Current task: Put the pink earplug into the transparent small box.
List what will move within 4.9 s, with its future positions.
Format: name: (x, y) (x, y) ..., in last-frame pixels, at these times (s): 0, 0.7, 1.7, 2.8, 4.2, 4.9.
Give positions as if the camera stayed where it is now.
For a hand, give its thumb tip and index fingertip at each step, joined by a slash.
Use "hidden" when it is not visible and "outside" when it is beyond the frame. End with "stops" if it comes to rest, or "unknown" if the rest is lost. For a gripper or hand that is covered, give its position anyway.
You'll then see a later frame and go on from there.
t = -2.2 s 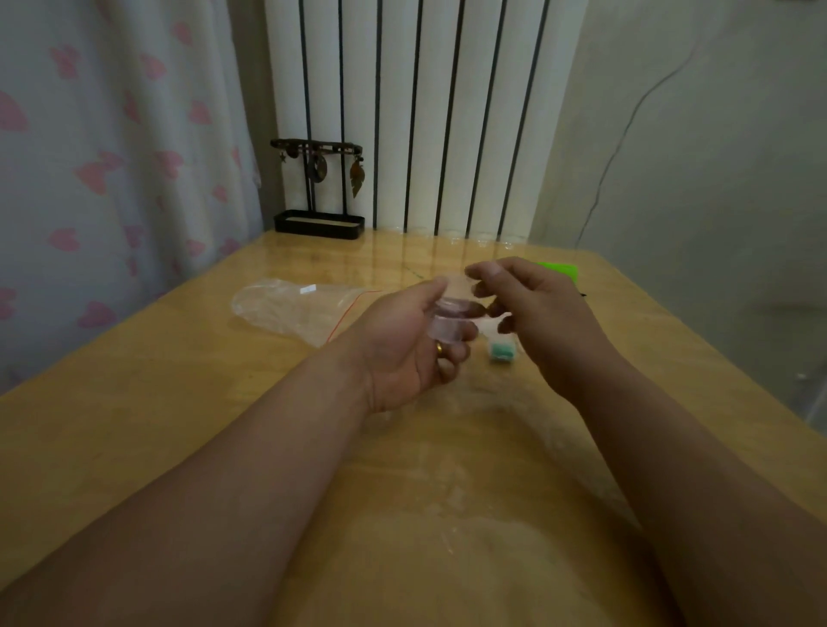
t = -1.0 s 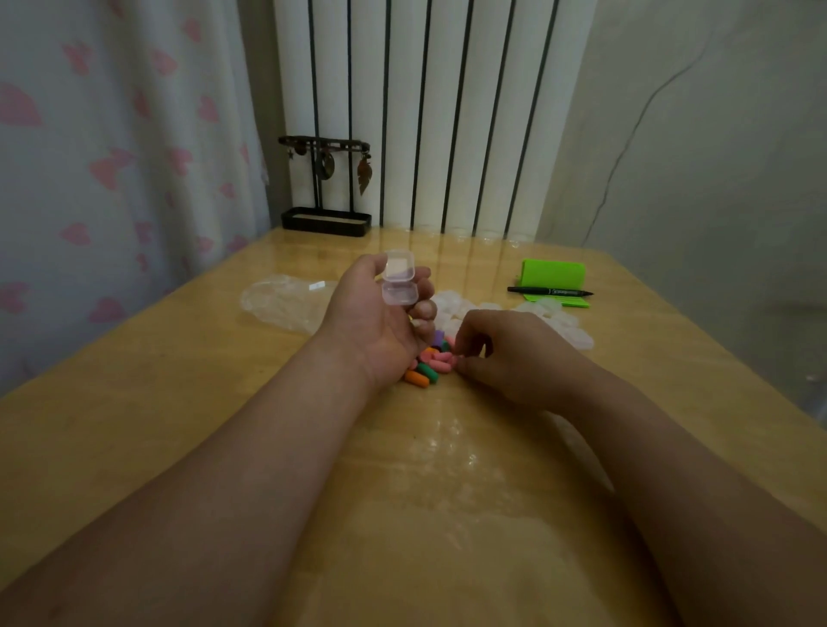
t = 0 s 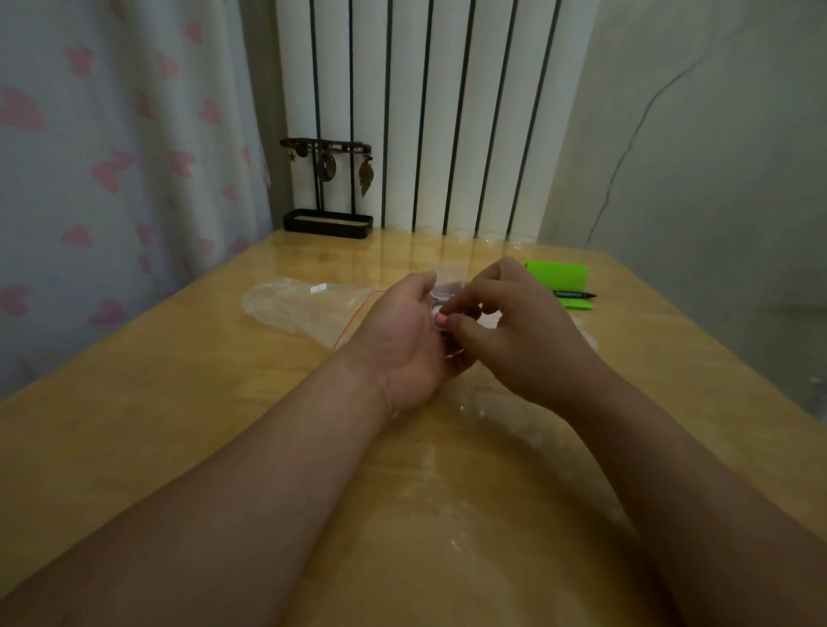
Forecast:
small transparent box: (446, 305) (402, 294) (442, 320) (445, 316) (568, 329) (539, 355)
pink earplug: (442, 319) (405, 299) (442, 322) (446, 318) (562, 331) (551, 344)
pink earplug: hidden (439, 368) (445, 300) (448, 313) (564, 326) (552, 339)
left hand: (429, 279)/(474, 289) (385, 260)/(430, 266) (432, 281)/(478, 296) (438, 283)/(475, 306) (448, 290)/(463, 307) (453, 289)/(464, 301)
right hand: (444, 319)/(443, 310) (442, 368)/(449, 356) (450, 303)/(457, 299) (442, 323)/(454, 298) (553, 334)/(558, 314) (530, 348)/(536, 315)

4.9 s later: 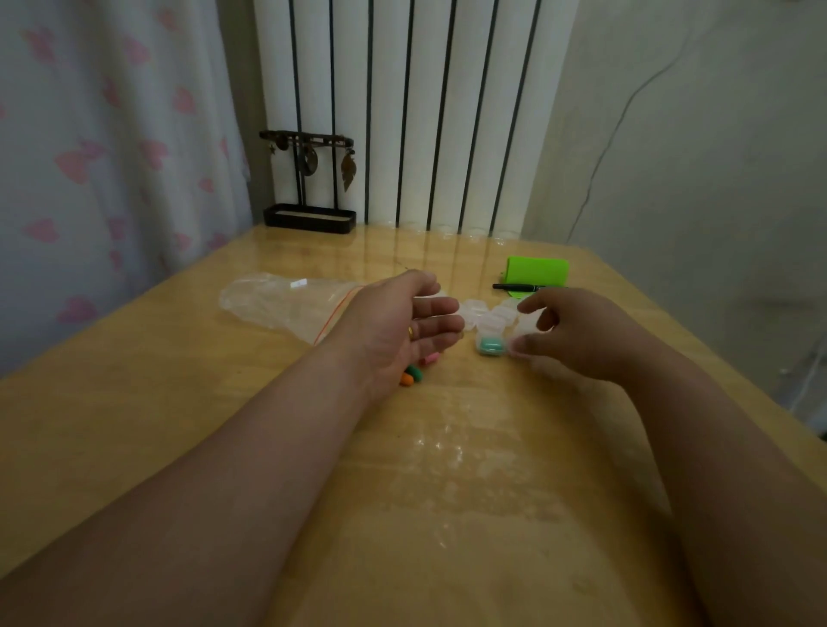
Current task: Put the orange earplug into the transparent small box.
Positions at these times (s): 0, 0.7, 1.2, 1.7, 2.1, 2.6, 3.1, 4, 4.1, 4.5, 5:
small transparent box: hidden (553, 322) (469, 299) (463, 296) (462, 290) (454, 295) (465, 303) (378, 271) (378, 286) (397, 298) (410, 319)
pink earplug: (531, 338) (520, 350) (520, 350) (520, 350) (520, 350) (520, 350) (520, 350) hidden hidden hidden hidden
pink earplug: (532, 332) (521, 345) (521, 345) (521, 345) (521, 345) (521, 345) (521, 345) hidden hidden hidden hidden
pink earplug: hidden hidden hidden hidden hidden hidden hidden (429, 355) (428, 355) (428, 339) (411, 312)
left hand: (434, 283)/(446, 296) (436, 282)/(446, 294) (476, 297)/(472, 272) (467, 288)/(473, 280) (460, 287)/(479, 285) (453, 285)/(464, 293) (449, 304)/(464, 295) (362, 238)/(403, 259) (359, 252)/(398, 270) (377, 263)/(414, 284) (401, 271)/(432, 287)
right hand: (511, 341)/(518, 309) (547, 340)/(555, 326) (467, 285)/(464, 279) (467, 290)/(467, 289) (462, 291)/(463, 297) (458, 296)/(455, 305) (487, 276)/(482, 278) (441, 350)/(427, 340) (437, 353)/(428, 344) (430, 336)/(435, 336) (418, 312)/(417, 307)

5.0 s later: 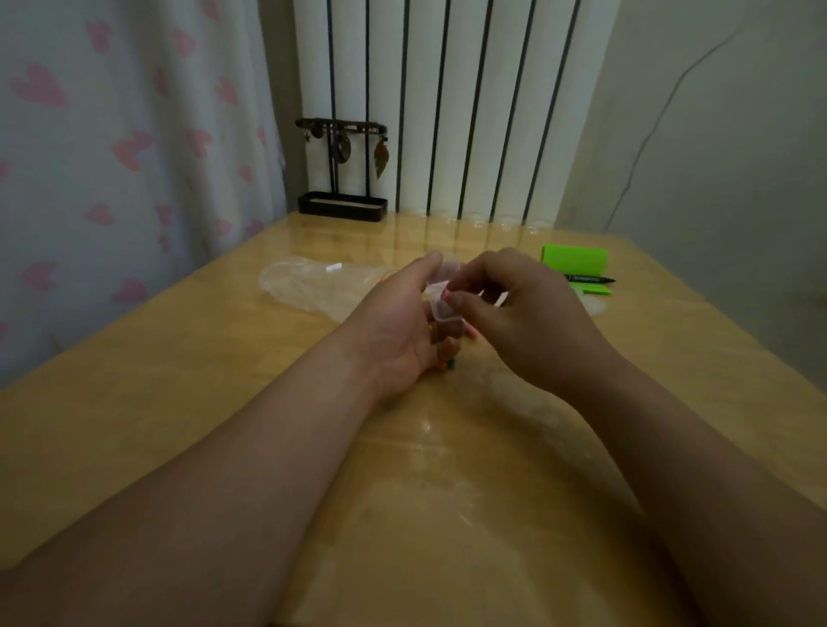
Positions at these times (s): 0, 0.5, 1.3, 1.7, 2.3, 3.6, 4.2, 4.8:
small transparent box: (445, 304) (441, 309) (407, 278) (431, 292) (440, 303) (452, 310) (571, 264) (596, 335)
pink earplug: (447, 296) (441, 314) (409, 285) (431, 299) (442, 313) (451, 315) (569, 268) (595, 337)
pink earplug: hidden hidden (443, 320) (476, 285) (439, 304) (453, 309) (571, 261) (596, 332)
left hand: (438, 256)/(467, 273) (440, 258)/(471, 273) (405, 242)/(432, 252) (421, 259)/(456, 268) (431, 265)/(471, 274) (460, 297)/(466, 306) (467, 267)/(470, 281) (462, 266)/(469, 282)
right hand: (454, 297)/(453, 292) (449, 296)/(446, 285) (437, 327)/(451, 328) (478, 282)/(490, 270) (445, 300)/(445, 296) (444, 318)/(453, 265) (555, 272)/(564, 245) (583, 339)/(588, 316)

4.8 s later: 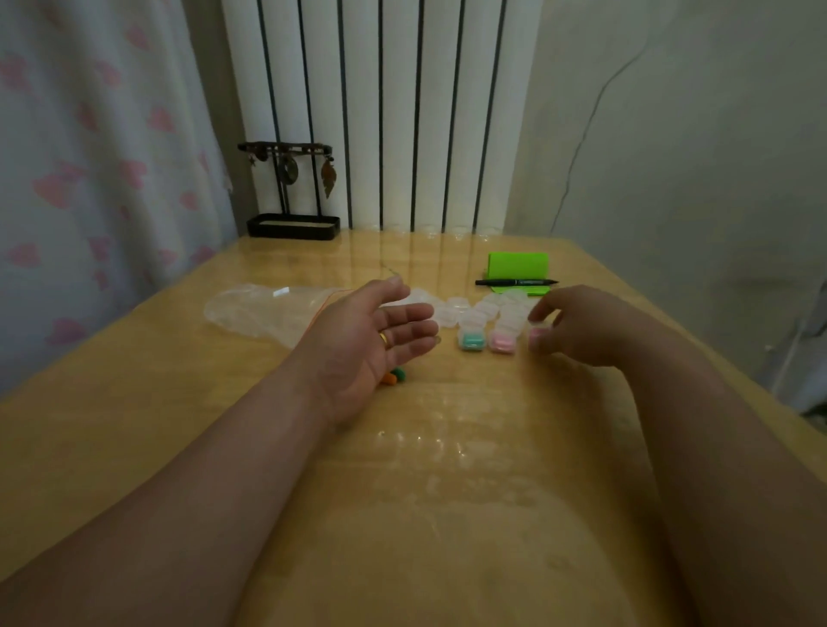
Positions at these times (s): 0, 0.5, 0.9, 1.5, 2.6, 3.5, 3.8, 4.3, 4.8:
small transparent box: hidden hidden hidden (491, 301) (404, 294) (400, 297) (424, 295) (420, 293) (406, 302)
left hand: (401, 283)/(411, 297) (401, 281)/(410, 292) (404, 285)/(410, 290) (403, 280)/(412, 285) (401, 287)/(408, 279) (386, 277)/(419, 312) (416, 287)/(419, 269) (415, 286)/(428, 270) (389, 275)/(417, 313)
right hand: (526, 341)/(531, 318) (511, 332)/(533, 313) (486, 309)/(483, 311) (485, 310)/(488, 304) (428, 284)/(411, 284) (402, 300)/(392, 275) (420, 277)/(418, 278) (424, 286)/(422, 297) (417, 299)/(401, 274)

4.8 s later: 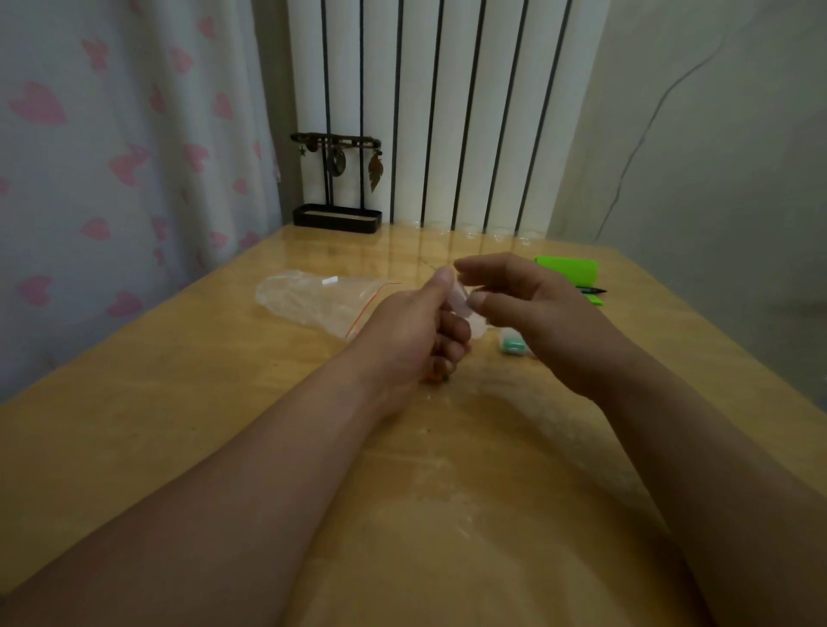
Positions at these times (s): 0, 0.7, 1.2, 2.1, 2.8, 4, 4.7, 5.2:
small transparent box: (459, 299) (473, 302) (477, 307) (360, 271) (381, 284) (411, 304) (390, 295) (425, 313)
orange earplug: hidden hidden hidden (419, 350) (417, 350) (413, 313) (392, 303) (426, 321)
orange earplug: (432, 374) (432, 374) (432, 374) (432, 374) (432, 374) (432, 374) (423, 368) (431, 296)
left hand: (444, 270)/(468, 311) (476, 283)/(490, 274) (457, 298)/(471, 300) (358, 241)/(388, 252) (377, 252)/(412, 269) (401, 265)/(443, 280) (381, 256)/(422, 272) (415, 272)/(458, 286)
right hand: (471, 296)/(457, 270) (478, 280)/(476, 299) (503, 282)/(485, 293) (454, 329)/(442, 323) (423, 350)/(421, 345) (445, 286)/(435, 281) (423, 360)/(429, 360) (439, 297)/(438, 292)

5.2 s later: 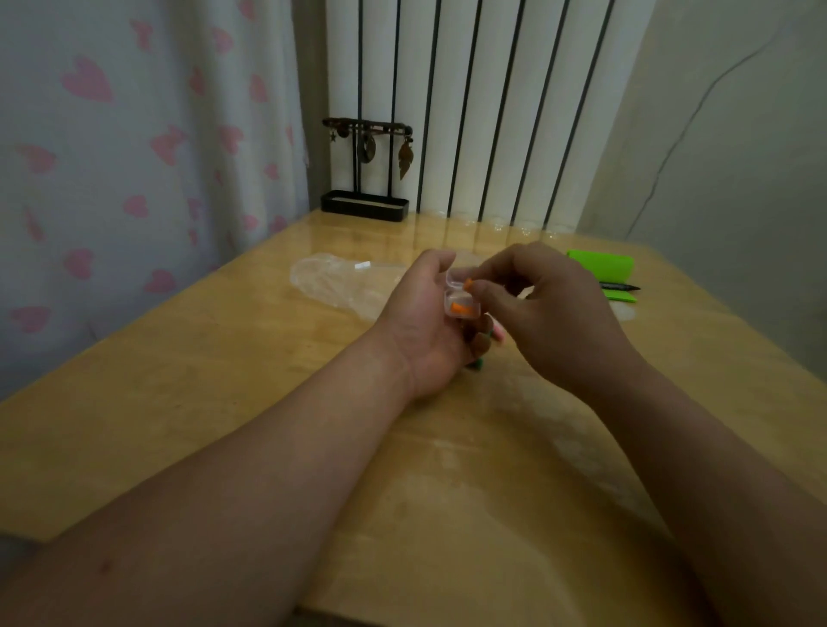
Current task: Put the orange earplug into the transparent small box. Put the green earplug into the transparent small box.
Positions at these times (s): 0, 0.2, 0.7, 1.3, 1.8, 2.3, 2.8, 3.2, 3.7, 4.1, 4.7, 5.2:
small transparent box: (461, 301) (462, 302) (468, 303) (462, 302) (477, 305) (488, 307) (573, 274) (648, 344) (639, 351) hidden hidden hidden
orange earplug: (461, 309) (463, 311) (468, 313) (460, 307) (500, 296) (536, 286) (571, 276) (646, 347) (637, 353) hidden hidden hidden
orange earplug: (469, 284) (463, 296) (466, 303) (462, 302) (502, 291) (540, 281) (575, 272) (649, 341) (640, 349) hidden hidden hidden
left hand: (453, 259)/(496, 276) (456, 262)/(502, 280) (460, 264)/(500, 282) (447, 259)/(498, 285) (487, 306)/(495, 311) (487, 297)/(499, 291) (496, 275)/(496, 284) (490, 265)/(501, 285) (436, 239)/(477, 256) (424, 233)/(424, 268) (440, 242)/(443, 267) (512, 277)/(518, 242)
right hand: (478, 285)/(477, 280) (472, 291)/(469, 282) (506, 259)/(498, 260) (456, 306)/(462, 290) (470, 323)/(486, 252) (483, 318)/(478, 287) (561, 279)/(570, 254) (642, 343)/(646, 329) (635, 332)/(646, 305) (515, 304)/(501, 276) (505, 313)/(497, 276) (514, 271)/(513, 268)

